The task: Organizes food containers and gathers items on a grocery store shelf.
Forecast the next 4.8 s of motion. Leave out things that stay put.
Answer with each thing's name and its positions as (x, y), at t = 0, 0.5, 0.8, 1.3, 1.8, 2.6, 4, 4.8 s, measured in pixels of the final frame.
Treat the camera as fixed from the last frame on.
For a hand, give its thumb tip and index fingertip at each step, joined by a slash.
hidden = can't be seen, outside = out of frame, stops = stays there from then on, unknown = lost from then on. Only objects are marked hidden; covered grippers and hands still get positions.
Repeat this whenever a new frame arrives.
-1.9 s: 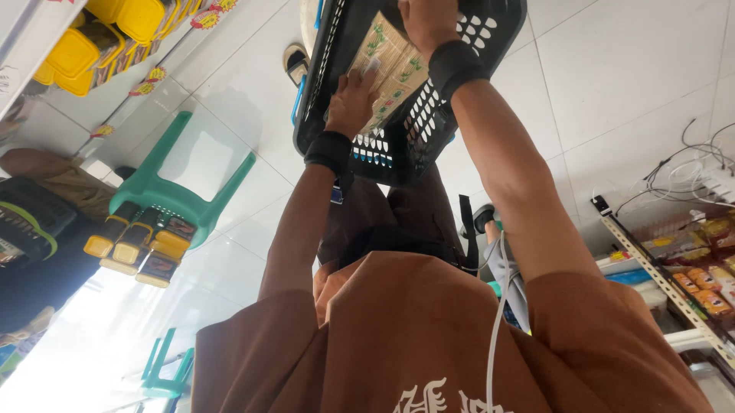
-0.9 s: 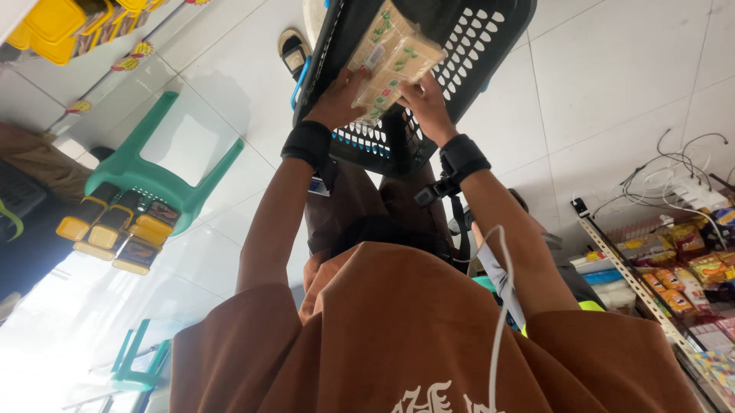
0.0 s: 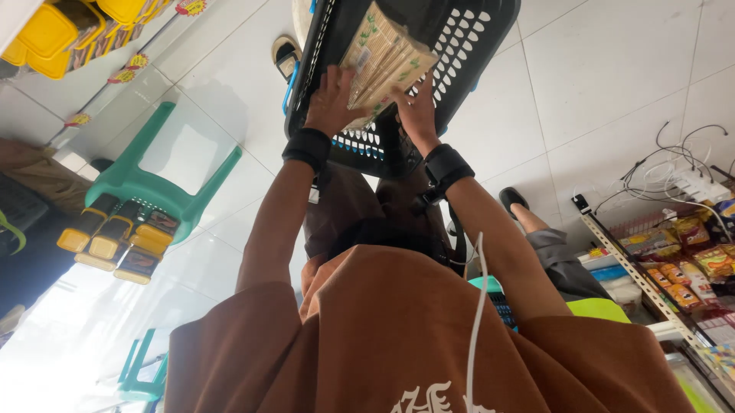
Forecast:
bundle of packaged bamboo sushi mats: (386, 64) (385, 63) (383, 65) (395, 57) (415, 75) (100, 247) outside outside
left hand: (368, 118)/(355, 72) (377, 101)/(350, 46) (373, 94)/(335, 40) (395, 91)/(348, 43) (415, 145)/(340, 87) (130, 277)/(56, 258) outside unknown
right hand: (392, 89)/(426, 63) (388, 80)/(407, 69) (386, 76)/(392, 70) (404, 69)/(403, 59) (433, 112)/(435, 74) (108, 254)/(114, 216) outside unknown

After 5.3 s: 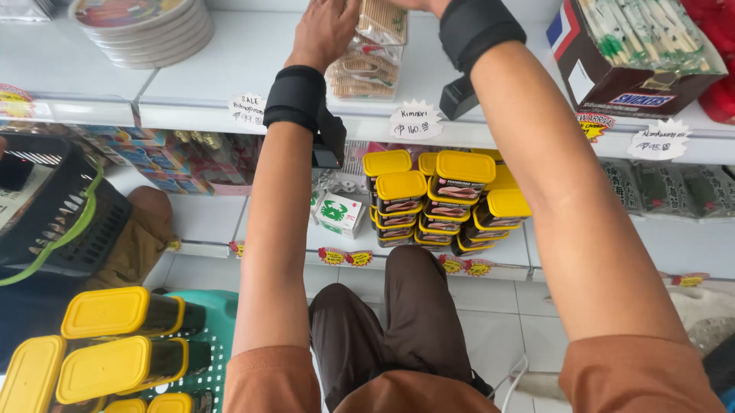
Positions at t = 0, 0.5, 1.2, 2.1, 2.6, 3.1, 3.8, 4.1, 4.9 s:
bundle of packaged bamboo sushi mats: (380, 21) (377, 13) (348, 5) outside outside outside stops
clear plastic bin of bamboo mats: (365, 72) (365, 72) (360, 83) (254, 59) (232, 60) (225, 68) stops
luncheon meat can with yellow lid: (463, 176) (463, 176) (463, 176) (463, 176) (463, 176) (463, 176) (463, 176) (471, 181) (474, 198)
left hand: (348, 16)/outside (356, 19)/outside (360, 76)/(361, 19) (253, 41)/(237, 4) (225, 41)/(210, 2) (366, 104)/(366, 78) (446, 213)/(436, 159) (469, 199)/(458, 155) (471, 214)/(464, 171)

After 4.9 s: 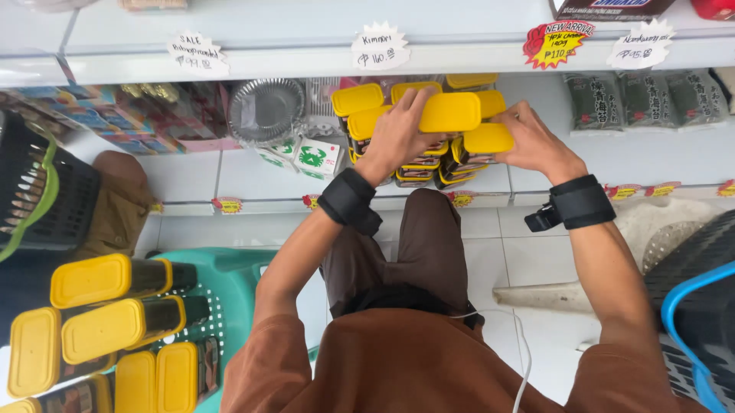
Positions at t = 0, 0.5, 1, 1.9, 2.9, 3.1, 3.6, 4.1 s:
luncheon meat can with yellow lid: (447, 117) (384, 49) outside outside outside outside outside outside
luncheon meat can with yellow lid: (487, 142) (526, 15) outside outside outside outside outside outside
right hand: (490, 156)/(490, 120) (540, 56)/(565, 11) outside outside outside outside outside outside

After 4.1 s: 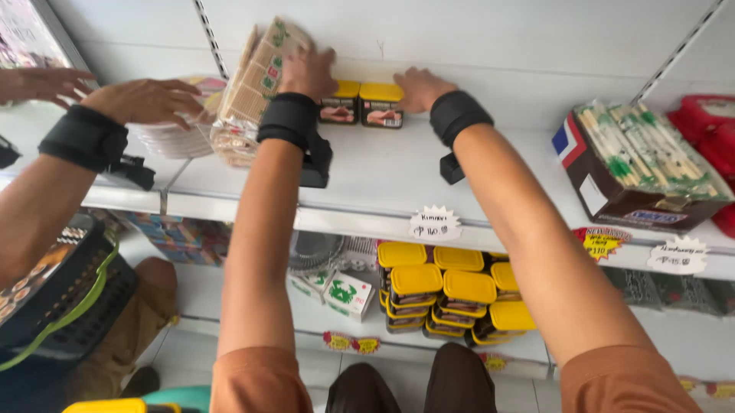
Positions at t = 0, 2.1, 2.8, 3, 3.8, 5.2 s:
luncheon meat can with yellow lid: (416, 286) (416, 286) (434, 291) (431, 289) (428, 293) (441, 173)
luncheon meat can with yellow lid: (467, 293) (467, 293) (467, 293) (467, 296) (466, 297) (507, 194)
left hand: (328, 81)/(329, 58) (483, 220)/(488, 193) (419, 305)/(433, 280) (420, 296)/(435, 272) (421, 305)/(437, 276) (436, 177)/(449, 144)
right hand: (396, 106)/(396, 77) (529, 218)/(529, 191) (508, 305)/(501, 285) (486, 314)/(476, 275) (475, 316)/(472, 277) (504, 211)/(516, 170)

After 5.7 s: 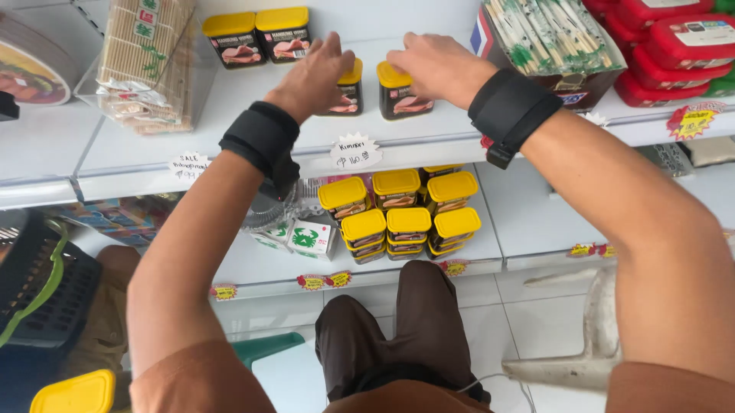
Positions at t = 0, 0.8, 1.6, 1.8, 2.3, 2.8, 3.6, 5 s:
luncheon meat can with yellow lid: (340, 88) (347, 37) (350, 27) (354, 31) (333, 18) stops
luncheon meat can with yellow lid: (404, 89) (395, 38) (400, 22) (403, 27) (387, 16) stops
luncheon meat can with yellow lid: (345, 197) (345, 197) (345, 197) (345, 197) (345, 197) (345, 197) (354, 208) (307, 150)
luncheon meat can with yellow lid: (396, 187) (396, 187) (396, 187) (396, 187) (396, 187) (396, 187) (394, 204) (424, 121)
left hand: (342, 101)/(353, 66) (356, 42)/(352, 34) (356, 28)/(364, 15) (347, 18)/outside (309, 72)/(312, 61) (363, 241)/(366, 212) (356, 221)/(350, 185) (331, 159)/(315, 97)
right hand: (414, 83)/(397, 59) (399, 29)/(404, 30) (393, 41)/(392, 15) (397, 47)/(397, 17) (377, 76)/(383, 68) (409, 253)/(388, 229) (387, 219)/(382, 181) (418, 152)/(410, 75)

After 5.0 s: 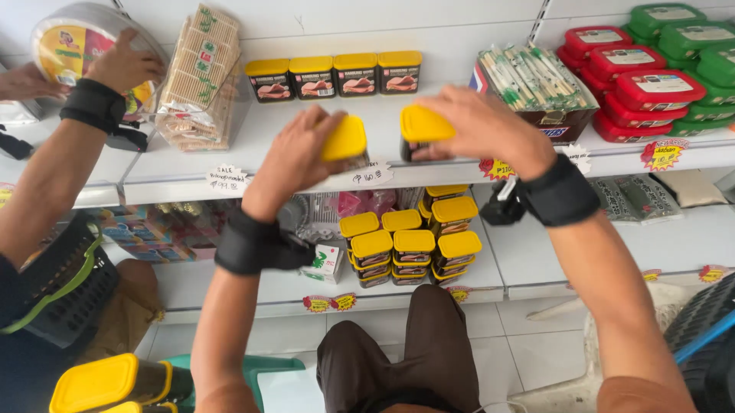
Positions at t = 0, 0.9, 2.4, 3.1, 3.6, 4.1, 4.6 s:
luncheon meat can with yellow lid: (343, 142) (314, 123) (277, 85) (277, 82) (277, 82) (275, 80) (267, 82)
luncheon meat can with yellow lid: (426, 132) (384, 123) (314, 80) (313, 79) (316, 78) (318, 77) (310, 75)
left hand: (353, 166)/(343, 117) (327, 138)/(329, 118) (282, 82)/(278, 64) (287, 86)/(278, 66) (289, 88)/(278, 67) (294, 89)/(280, 69) (284, 91)/(274, 77)
right hand: (421, 162)/(416, 105) (391, 115)/(370, 107) (311, 84)/(300, 72) (312, 93)/(301, 72) (311, 93)/(303, 71) (313, 92)/(306, 73) (309, 97)/(323, 85)

